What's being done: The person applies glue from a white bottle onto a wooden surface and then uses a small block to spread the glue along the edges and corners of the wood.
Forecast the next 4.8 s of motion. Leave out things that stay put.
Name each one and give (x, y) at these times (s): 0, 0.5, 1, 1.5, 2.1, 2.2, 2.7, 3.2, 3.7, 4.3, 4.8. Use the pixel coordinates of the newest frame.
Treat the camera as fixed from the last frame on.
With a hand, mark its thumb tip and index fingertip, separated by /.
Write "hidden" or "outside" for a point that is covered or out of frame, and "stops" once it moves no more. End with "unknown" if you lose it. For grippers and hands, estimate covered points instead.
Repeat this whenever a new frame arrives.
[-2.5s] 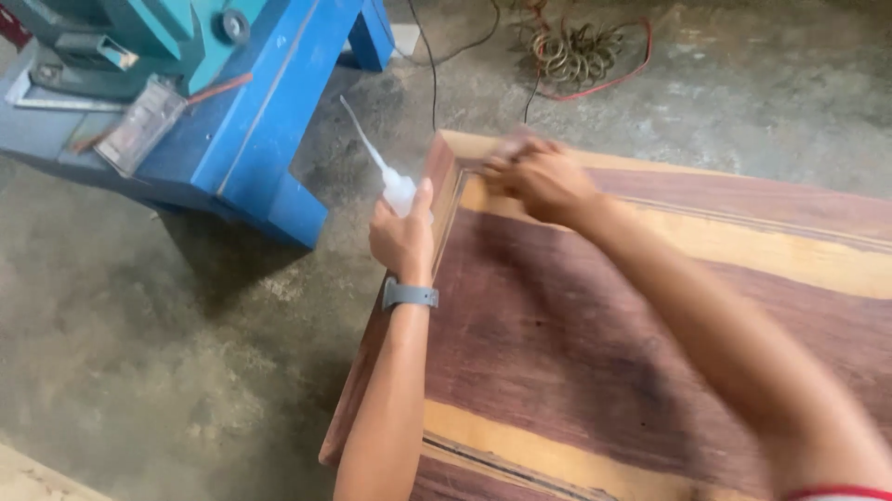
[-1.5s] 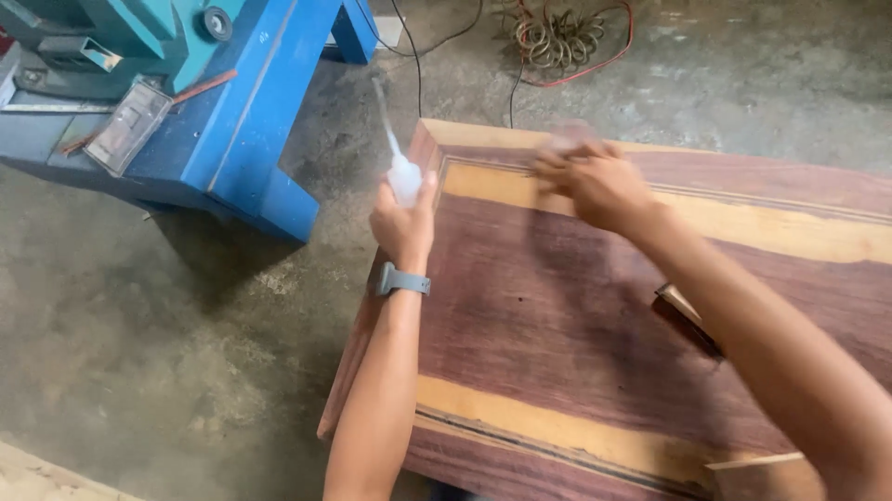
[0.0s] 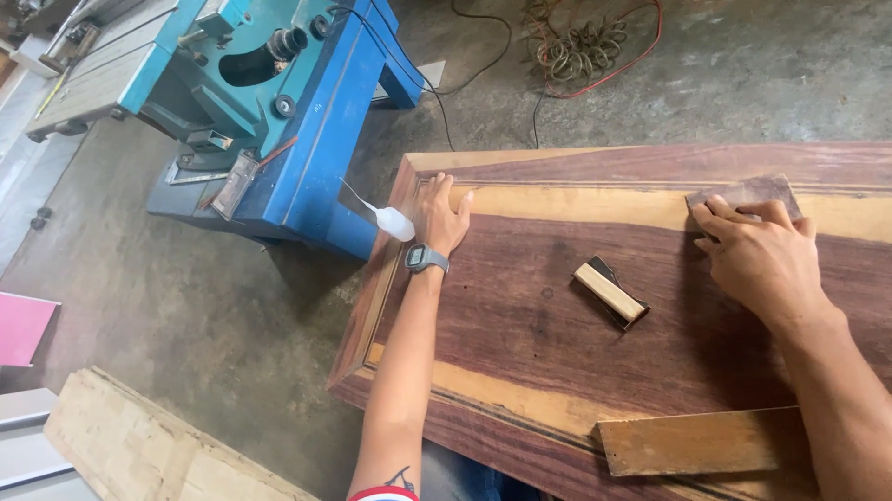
white glue bottle with long nozzle: (394, 223) (394, 223) (394, 223) (394, 223) (394, 223) (395, 225) (528, 227) (788, 244) (785, 245) (798, 250) (800, 249)
brown square of sandpaper: (744, 202) (743, 199) (617, 268) (478, 343) (400, 351) (400, 350) (416, 257) (428, 186) (425, 183) (450, 214) (454, 208)
left hand: (470, 195)/(452, 176) (473, 195)/(461, 171) (512, 229)/(530, 216) (480, 345)/(479, 327) (408, 365)/(410, 336) (412, 361)/(410, 338) (393, 308)/(400, 288) (442, 193)/(441, 176) (440, 191)/(436, 173) (447, 233)/(453, 201) (457, 219)/(452, 188)
right hand: (708, 245)/(694, 212) (705, 244)/(694, 205) (752, 207)/(729, 164) (565, 322)/(568, 303) (379, 255)/(416, 219) (381, 246)/(426, 190) (541, 208)/(526, 214) (743, 255)/(781, 230) (739, 253)/(785, 231) (754, 255)/(790, 233) (757, 257)/(799, 229)

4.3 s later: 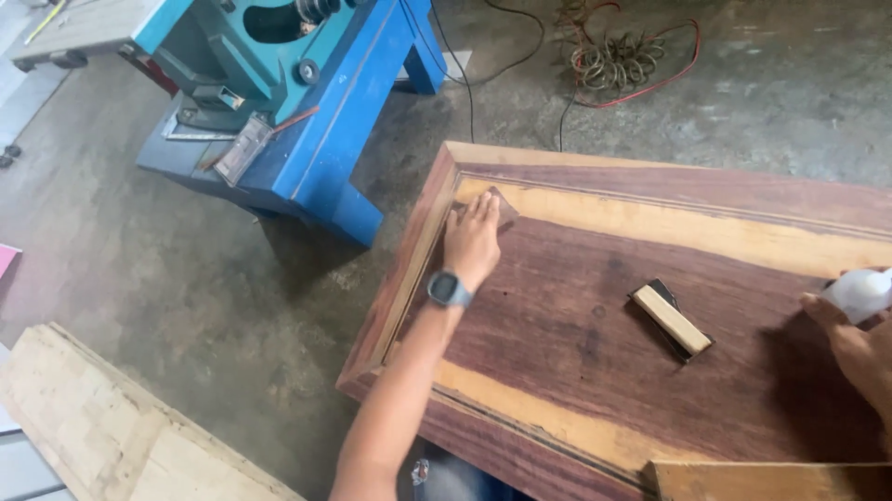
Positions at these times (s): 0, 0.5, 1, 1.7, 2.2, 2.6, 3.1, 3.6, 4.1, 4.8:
brown square of sandpaper: (491, 210) (496, 204) (493, 196) (476, 194) (472, 198) (477, 196) (475, 173) (478, 170) (470, 173) (477, 208)
left hand: (485, 229)/(495, 196) (499, 216)/(498, 183) (484, 207)/(498, 172) (475, 204)/(486, 176) (470, 204)/(484, 180) (477, 200)/(485, 178) (485, 182)/(486, 159) (483, 171)/(489, 154) (477, 174)/(483, 159) (474, 212)/(486, 190)
right hand: (809, 292)/(851, 275) (815, 295)/(867, 272) (813, 294)/(867, 275) (801, 298)/(870, 286) stops

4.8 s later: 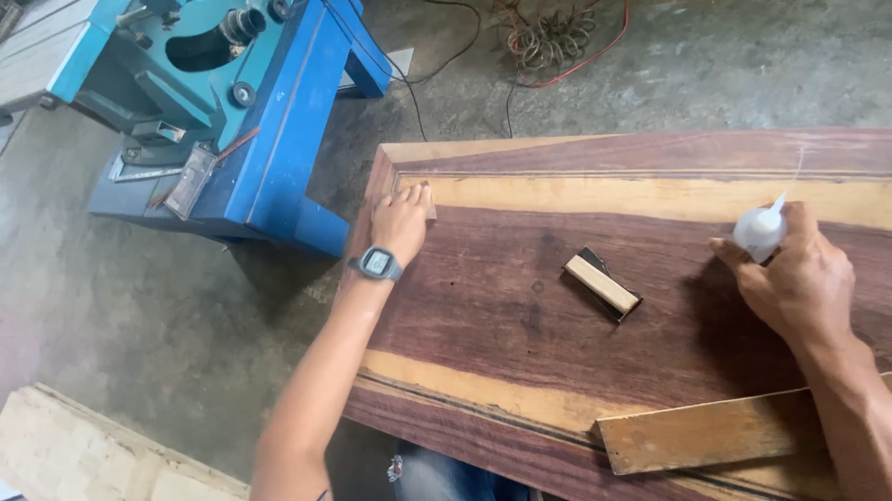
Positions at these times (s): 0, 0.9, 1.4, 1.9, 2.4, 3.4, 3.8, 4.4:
brown square of sandpaper: (420, 203) (414, 195) (419, 191) (420, 191) (418, 181) (396, 160) (393, 171) (398, 158)
left hand: (417, 208)/(426, 184) (418, 198)/(420, 178) (425, 202)/(432, 172) (415, 203)/(435, 170) (420, 190)/(431, 162) (422, 175)/(417, 156) (414, 183)/(416, 159) (419, 163)/(418, 144)
right hand: (714, 246)/(775, 217) (714, 247)/(772, 218) (725, 240)/(779, 214) (731, 238)/(783, 210) (724, 241)/(782, 222) stops

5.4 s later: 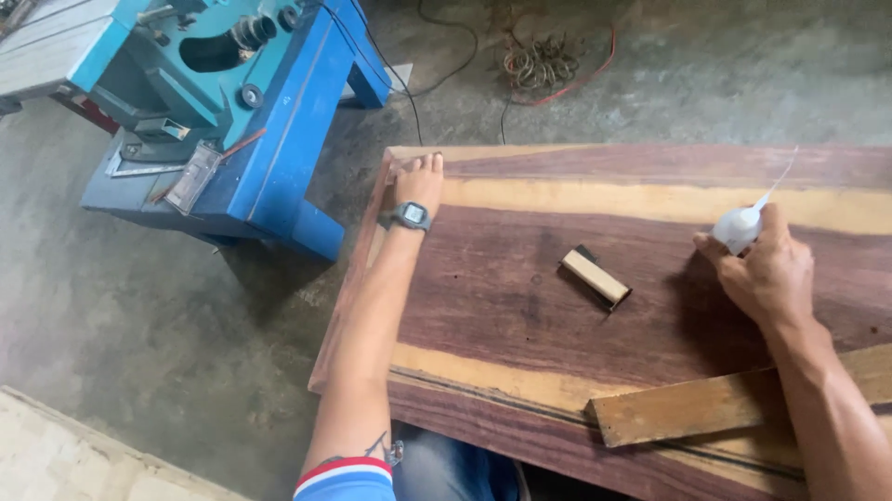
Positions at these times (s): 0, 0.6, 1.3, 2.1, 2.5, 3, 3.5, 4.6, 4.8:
white glue bottle with long nozzle: (737, 228) (732, 230) (731, 230) (737, 234) (732, 232) (741, 232) (720, 255) (715, 260) (715, 260)
brown square of sandpaper: (413, 171) (421, 176) (417, 192) (417, 168) (409, 162) (452, 266) (453, 325) (464, 165) (465, 183)
left hand: (433, 174)/(436, 156) (438, 184)/(440, 159) (439, 200)/(446, 180) (446, 168)/(442, 150) (436, 163)/(437, 149) (426, 281)/(453, 251) (440, 333)/(435, 324) (393, 216)/(375, 216) (393, 216)/(379, 217)
right hand: (697, 240)/(747, 225) (694, 242)/(746, 218) (693, 244)/(743, 223) (697, 244)/(748, 224) (693, 246)/(743, 222) (700, 241)/(756, 219) (685, 267)/(728, 238) (458, 182)/(448, 167) (456, 198)/(452, 186)

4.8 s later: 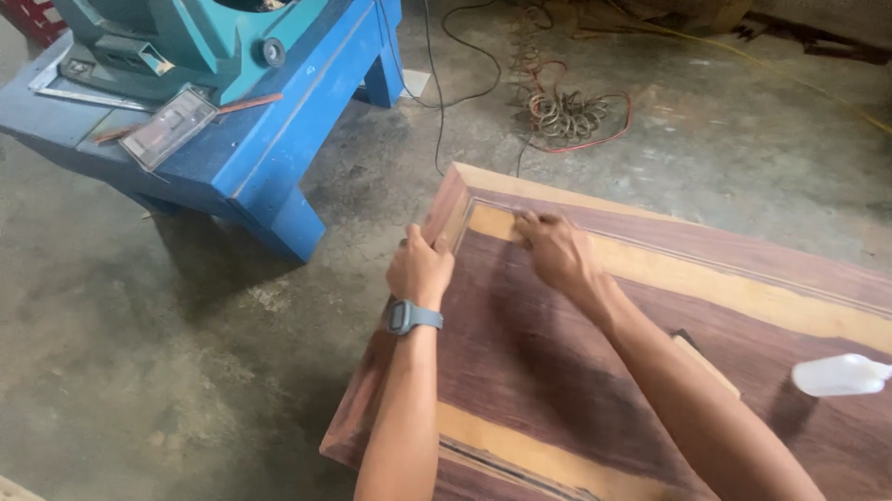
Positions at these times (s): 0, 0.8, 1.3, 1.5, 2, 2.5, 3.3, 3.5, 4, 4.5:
brown square of sandpaper: (532, 223) (529, 228) (527, 226) (516, 198) (525, 198) (529, 225) (528, 225) (522, 196) (530, 216) (534, 219)
right hand: (520, 236)/(514, 221) (517, 249)/(511, 227) (517, 248)/(509, 223) (507, 217)/(501, 191) (512, 219)/(507, 195) (513, 248)/(515, 218) (513, 249)/(514, 220) (510, 214)/(510, 189) (521, 238)/(517, 212) (528, 242)/(521, 217)

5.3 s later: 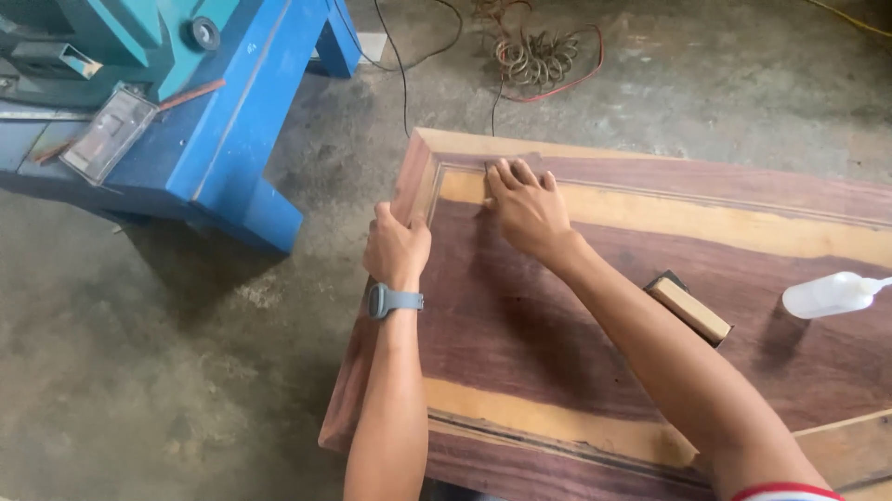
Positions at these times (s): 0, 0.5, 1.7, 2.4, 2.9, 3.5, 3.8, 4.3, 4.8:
brown square of sandpaper: (503, 175) (500, 151) (492, 184) (487, 185) (487, 184) (463, 164) (481, 186) (479, 181) (484, 168)
right hand: (488, 201)/(491, 170) (480, 180)/(484, 148) (486, 211)/(475, 179) (476, 212)/(472, 182) (486, 202)/(473, 180) (470, 191)/(454, 156) (500, 207)/(487, 174) (498, 204)/(479, 172) (492, 190)/(480, 167)

